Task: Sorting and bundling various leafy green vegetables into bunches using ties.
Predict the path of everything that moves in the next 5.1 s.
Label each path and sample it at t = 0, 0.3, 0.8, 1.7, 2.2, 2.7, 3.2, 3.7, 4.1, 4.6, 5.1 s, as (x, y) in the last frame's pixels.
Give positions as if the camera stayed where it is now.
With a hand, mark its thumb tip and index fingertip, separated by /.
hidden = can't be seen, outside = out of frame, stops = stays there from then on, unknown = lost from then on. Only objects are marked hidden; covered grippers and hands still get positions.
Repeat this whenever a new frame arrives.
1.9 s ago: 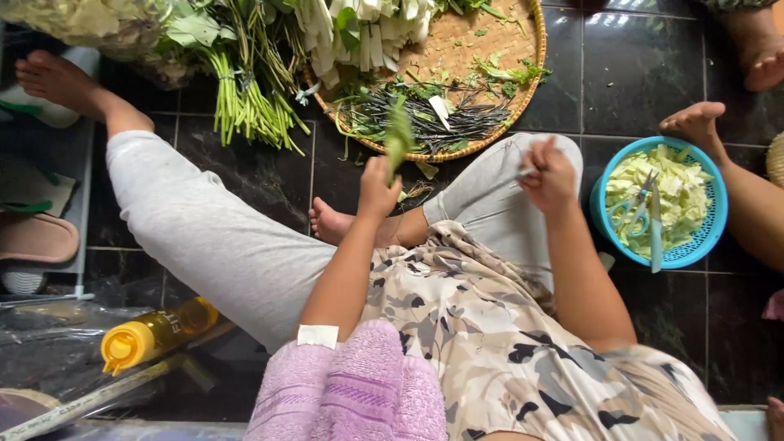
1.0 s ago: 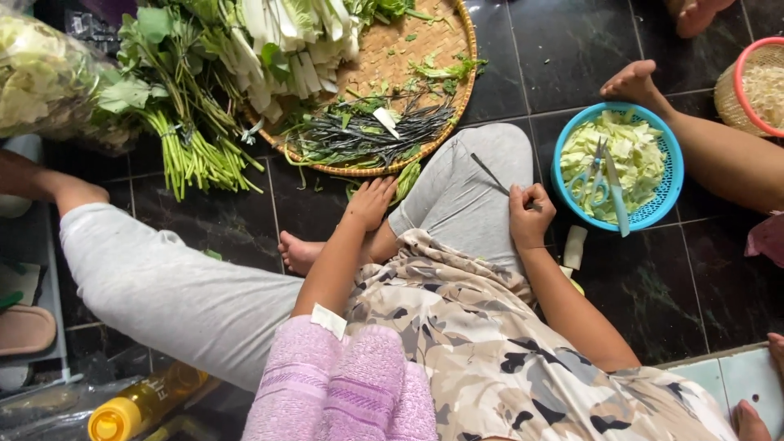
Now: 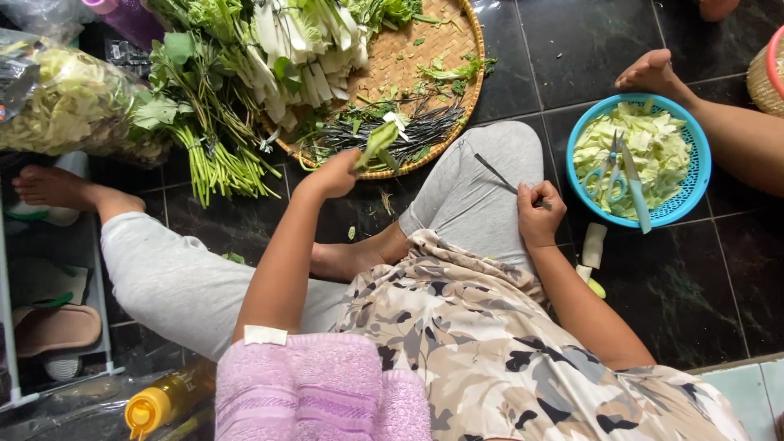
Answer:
loose green leaf stalks: (379, 146) (382, 181) (386, 200) stops
thin dark tie: (497, 174) (504, 189) (463, 214) (463, 214) hidden hidden hidden hidden hidden hidden hidden
large bunch of bok choy: hidden hidden hidden hidden hidden hidden outside outside outside (727, 313) (529, 198)
left hand: (358, 175)/(359, 165) (366, 217)/(369, 179) (415, 236)/(418, 215) (419, 240)/(413, 239) (398, 270)/(400, 278) (405, 265)/(401, 275) (414, 268)/(419, 273) (533, 301)/(546, 282) (731, 373)/(700, 362) (735, 385)/(728, 364) (513, 237)/(546, 257)
right hand: (523, 183)/(530, 202) (521, 181)/(532, 198) (518, 167)/(522, 160) (469, 193)/(481, 163) (407, 273)/(406, 267) (410, 266)/(405, 267) (434, 269)/(430, 254) outside/(560, 393) outside (675, 370)/(769, 369) (514, 258)/(578, 204)

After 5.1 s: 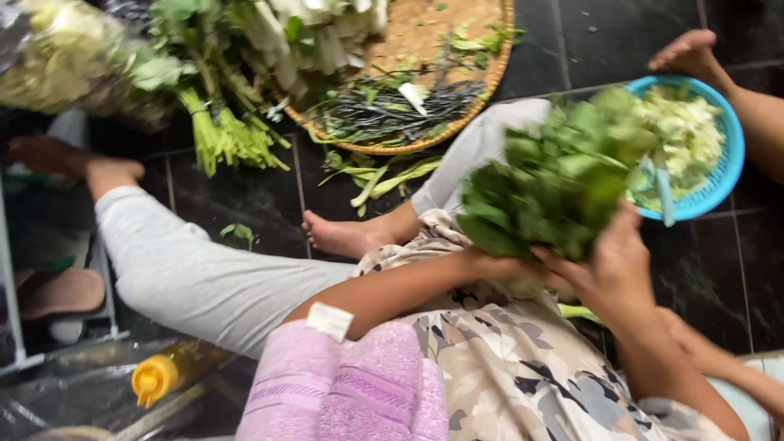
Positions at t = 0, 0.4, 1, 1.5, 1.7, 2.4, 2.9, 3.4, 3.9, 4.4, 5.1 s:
large bunch of bok choy: (557, 190) (304, 158) (306, 174) (301, 164) (305, 164) (302, 176) stops
thin dark tie: hidden hidden hidden hidden hidden hidden hidden (400, 112) (416, 76) (347, 187) (235, 241)
left hand: (531, 227)/(565, 250) (362, 192)/(372, 194) (299, 187)/(264, 207) (371, 208)/(371, 185) (365, 207)/(367, 196) (379, 227)/(373, 199) (377, 215)/(380, 205) (379, 213)/(383, 203) (373, 190)/(366, 173) (318, 217)/(329, 221) (244, 278)/(234, 272)
right hand: (537, 253)/(611, 200) (316, 192)/(330, 142) (361, 178)/(356, 156) (575, 232)/(582, 215) (627, 274)/(646, 264) (487, 177)/(490, 164) (412, 118)/(413, 114) (400, 111)/(400, 108) (413, 98)/(413, 93) (352, 172)/(353, 167) (330, 184)/(314, 162)

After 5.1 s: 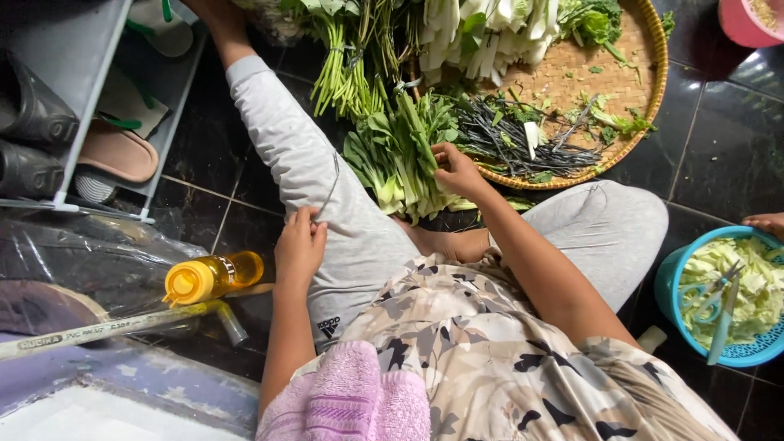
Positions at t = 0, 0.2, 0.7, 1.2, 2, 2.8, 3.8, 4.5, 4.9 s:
thin dark tie: (331, 187) (333, 188) (320, 212) stops
small bunch of bok choy: hidden hidden hidden hidden (441, 151) (446, 158) (421, 170) (413, 168) (327, 175)
left hand: (324, 226)/(316, 216) (329, 230)/(314, 217) (424, 214)/(419, 191) (426, 218)/(430, 192) (426, 227)/(430, 199) (430, 193)/(440, 181) (414, 193)/(405, 197) (422, 198)/(421, 199) (350, 190)/(356, 203)
right hand: (435, 177)/(429, 150) (423, 175)/(434, 152) (436, 189)/(442, 170) (438, 189)/(442, 176) (435, 183)/(439, 171) (464, 228)/(461, 204) (444, 241)/(440, 212) (417, 238)/(417, 210) (356, 225)/(350, 193)

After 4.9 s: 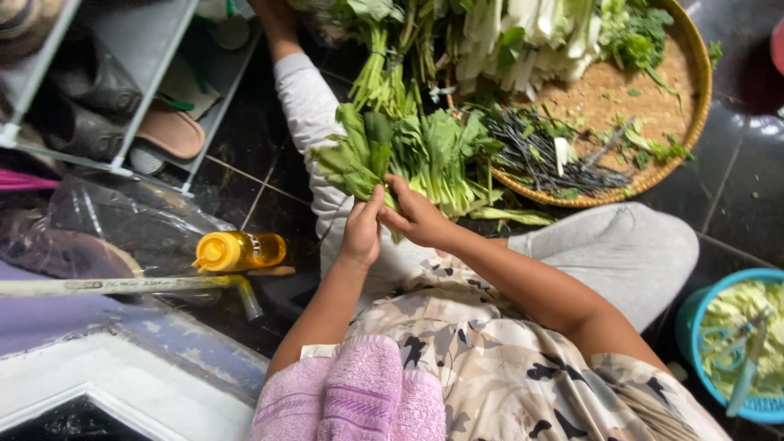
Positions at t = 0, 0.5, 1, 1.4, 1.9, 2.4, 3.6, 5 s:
thin dark tie: (331, 224) hidden hidden hidden (353, 209) (362, 208) (357, 223) (358, 216)
small bunch of bok choy: (361, 163) (328, 161) (329, 190) (325, 191) (328, 188) (330, 190) (345, 197) (345, 195)
left hand: (382, 178)/(386, 191) (342, 220)/(339, 217) (337, 247)/(335, 242) (336, 240)/(331, 242) (356, 216)/(349, 220) (357, 218)/(350, 220) (353, 221)/(352, 214) (359, 219)/(356, 217)
right hand: (383, 214)/(381, 184) (347, 207)/(346, 182) (359, 231)/(348, 210) (358, 236)/(352, 213) (377, 216)/(366, 209) (381, 203)/(382, 204) (376, 232)/(372, 226) (366, 220)/(367, 219)

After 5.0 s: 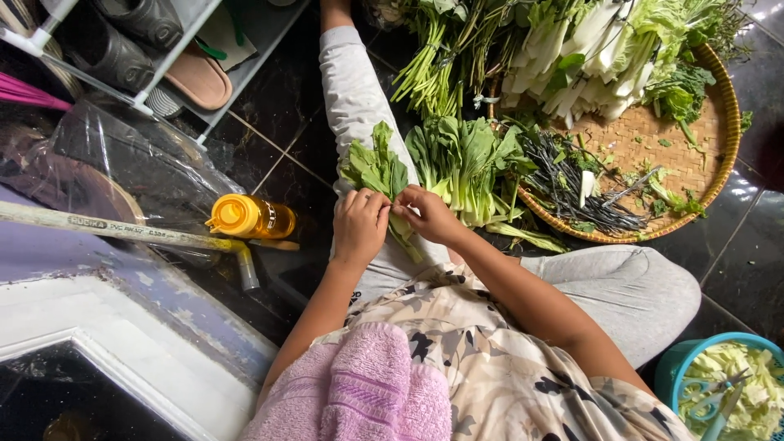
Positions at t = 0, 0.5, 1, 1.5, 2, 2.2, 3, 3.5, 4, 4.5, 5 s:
left hand: (388, 209)/(386, 206) (393, 211)/(390, 212) (384, 212)/(382, 210) (367, 205)/(367, 205) (397, 215)/(397, 213) (396, 218)/(399, 212) (387, 208)/(387, 206) stops
right hand: (395, 212)/(396, 210) (394, 231)/(399, 212) (404, 209)/(404, 210) (411, 202)/(413, 211) (399, 206)/(403, 208) (397, 199)/(400, 200) (397, 198)/(396, 193) (391, 207)/(392, 204) (391, 208)/(394, 205) (393, 208)/(397, 208) (395, 211)/(398, 211)

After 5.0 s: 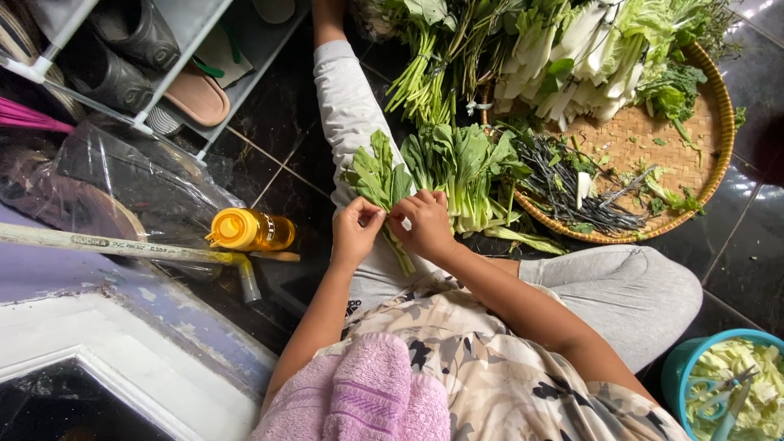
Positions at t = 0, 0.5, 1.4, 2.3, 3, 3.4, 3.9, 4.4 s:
thin dark tie: (387, 214) (390, 219) (611, 186) (647, 126) stops
small bunch of bok choy: (382, 186) (384, 189) (618, 169) (669, 114) stops
thin dark tie: hidden hidden hidden hidden (569, 200) (565, 193) (425, 219) (387, 205)
left hand: (382, 213)/(381, 212) (374, 208)/(373, 208) (461, 215)/(462, 211) (461, 210)/(461, 207) (458, 214)/(460, 211) (475, 231)/(481, 218) (415, 211)/(417, 210) (373, 198)/(370, 199)
right hand: (393, 219)/(396, 219) (401, 231)/(404, 227) (613, 202)/(613, 193) (574, 183)/(583, 178) (570, 205)/(570, 204) (564, 196)/(566, 190) (464, 236)/(462, 231) (455, 205)/(485, 188)

